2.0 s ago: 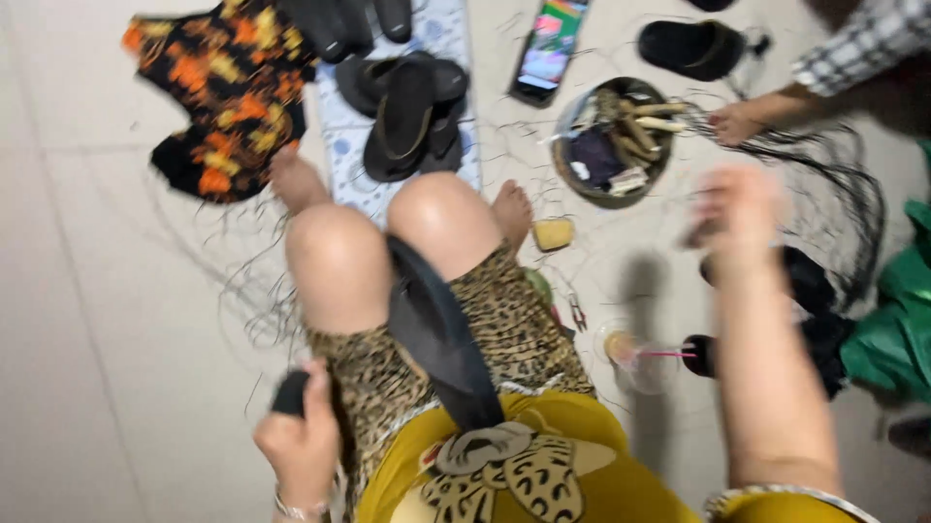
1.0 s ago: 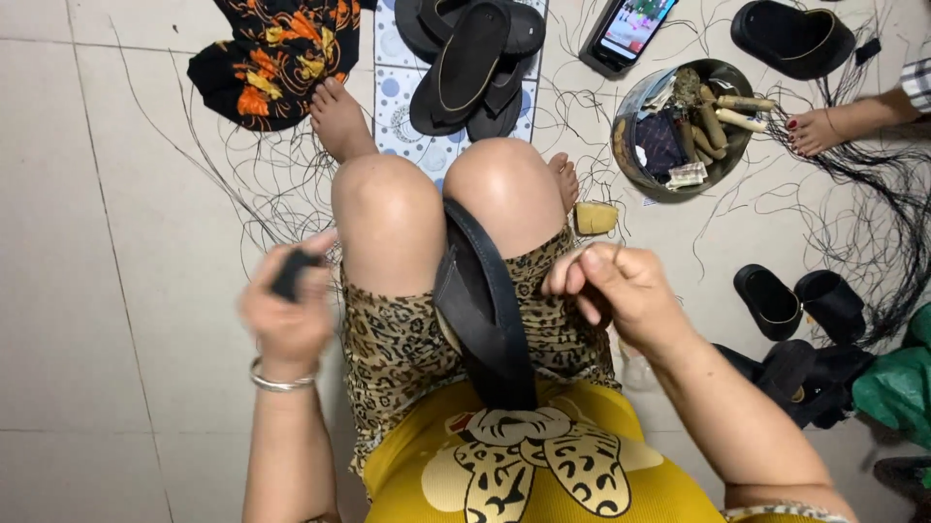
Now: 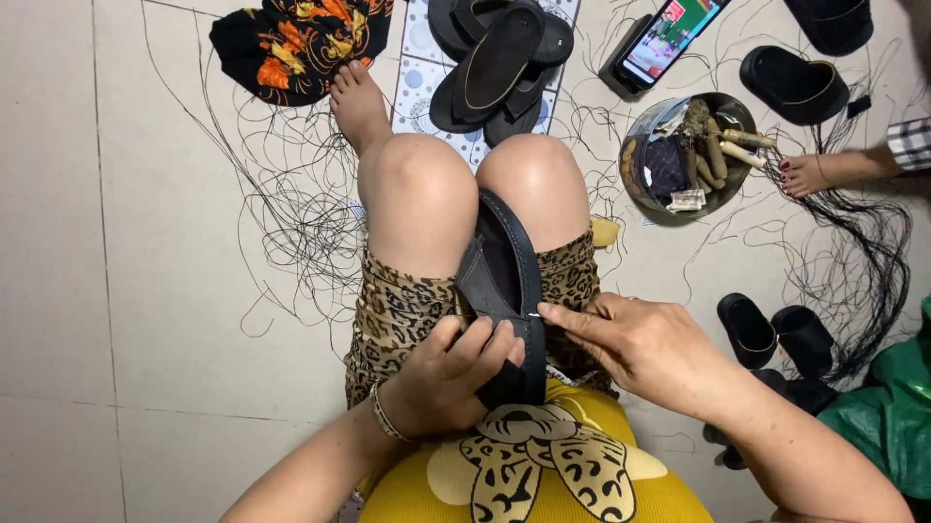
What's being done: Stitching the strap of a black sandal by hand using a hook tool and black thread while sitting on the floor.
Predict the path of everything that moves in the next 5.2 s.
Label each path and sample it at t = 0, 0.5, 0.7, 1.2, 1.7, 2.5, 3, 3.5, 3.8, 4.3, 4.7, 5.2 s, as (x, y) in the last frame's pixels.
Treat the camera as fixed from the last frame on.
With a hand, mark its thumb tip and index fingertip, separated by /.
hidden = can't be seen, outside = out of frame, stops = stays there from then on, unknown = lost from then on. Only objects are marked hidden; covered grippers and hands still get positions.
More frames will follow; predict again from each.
black thong sandal: (505, 295) (495, 288) (496, 296) (481, 290) (474, 306) (472, 303) (462, 305) (473, 306) (476, 310) (491, 312) (498, 311) (499, 308)
hook tool: (544, 314) (511, 311) (515, 313) (514, 317) (513, 321) hidden hidden hidden hidden hidden hidden hidden
black stitching thread: hidden hidden hidden hidden (462, 307) (538, 299) (523, 304) (512, 303) (506, 311) (524, 311) (538, 311) (532, 313)
left hand: (514, 348)/(521, 338) (516, 355)/(519, 338) (498, 351)/(500, 332) (476, 357)/(483, 354) (457, 327)/(457, 290) (504, 323)/(494, 296) (472, 322)/(488, 283) (475, 303)/(497, 264) (486, 311)/(511, 258) (488, 306)/(514, 265) (503, 279)/(510, 257) (516, 307)/(481, 332)
right hand: (585, 337)/(545, 308) (534, 318)/(547, 303) (532, 321)/(544, 310) (519, 321)/(535, 313) (526, 326)/(529, 285) (531, 315)/(529, 327) (523, 317)/(528, 335) (523, 320)/(517, 327) (520, 320)/(512, 326) (531, 323)/(521, 329) (556, 316)/(543, 326) (553, 318)/(541, 328)

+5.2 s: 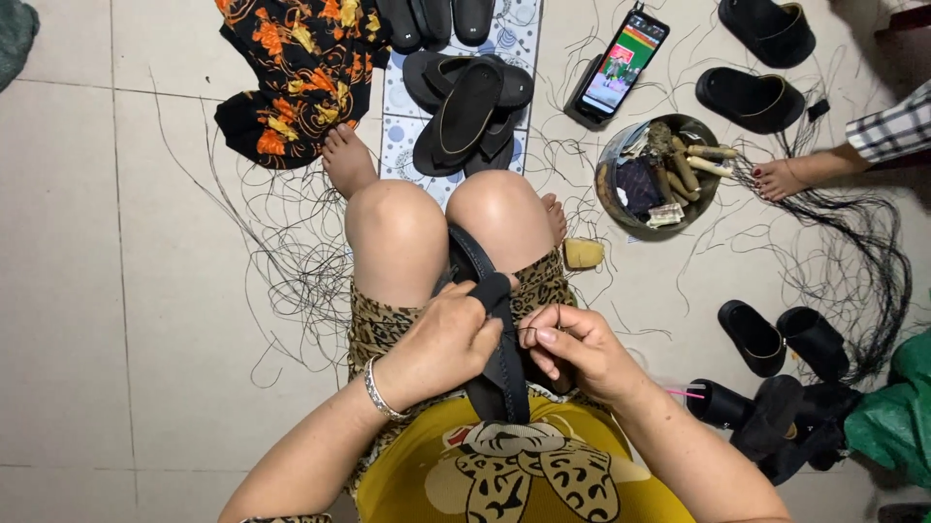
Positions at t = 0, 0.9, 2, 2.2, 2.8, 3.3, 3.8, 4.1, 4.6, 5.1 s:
black thong sandal: (493, 328) (498, 332) (472, 326) (472, 328) (473, 331) (484, 325) (475, 318) stops
hook tool: hidden hidden hidden (511, 343) (513, 352) hidden hidden hidden hidden (598, 291)
black stitching thread: (524, 330) (519, 328) (441, 337) (442, 335) (425, 327) (417, 343) (410, 355) (349, 322) (325, 316) (305, 322)
left hand: (504, 323)/(475, 350) (489, 324)/(494, 300) (416, 334)/(422, 281) (410, 336)/(428, 287) (361, 306)/(384, 262) (382, 297)/(397, 263) (370, 360)/(353, 377) (241, 297)/(289, 306) (234, 249)/(265, 276) (241, 310)/(260, 326)
right hand: (543, 332)/(534, 343) (534, 332)/(526, 344) (471, 358)/(462, 346) (475, 353)/(461, 337) (474, 362)/(465, 345) (497, 360)/(493, 358) (824, 263)/(830, 254) (554, 333)/(548, 297) (550, 282)/(545, 321) (582, 314)/(559, 260)

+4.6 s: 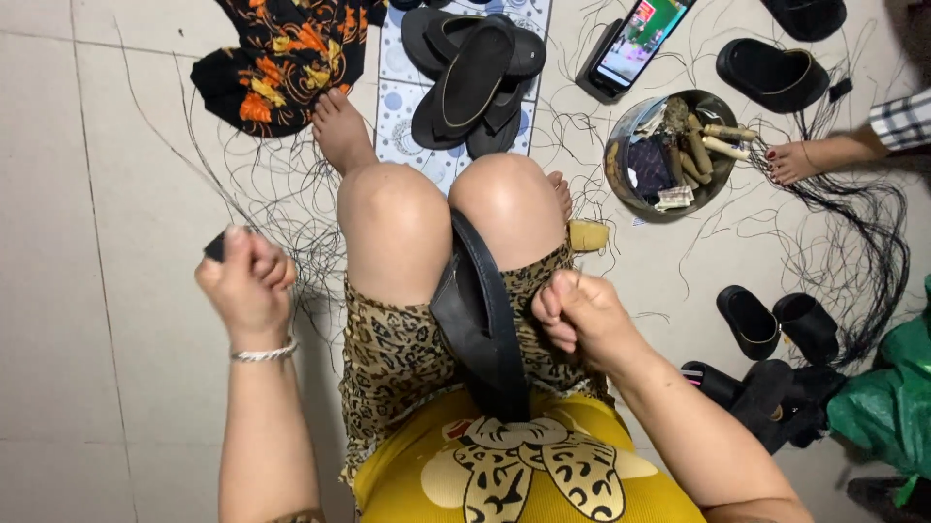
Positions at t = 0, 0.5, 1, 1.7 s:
black thong sandal: (482, 317) (482, 317) (490, 299) (487, 296)
hook tool: hidden (623, 283) (535, 309) (510, 312)
black stitching thread: (327, 298) (303, 299) hidden hidden
left hand: (225, 221)/(259, 252) (234, 286)/(254, 303) (508, 351)/(504, 346) (493, 348)/(497, 335)
right hand: (566, 268)/(558, 308) (603, 307)/(583, 249) (584, 335)/(536, 308) (524, 321)/(532, 302)

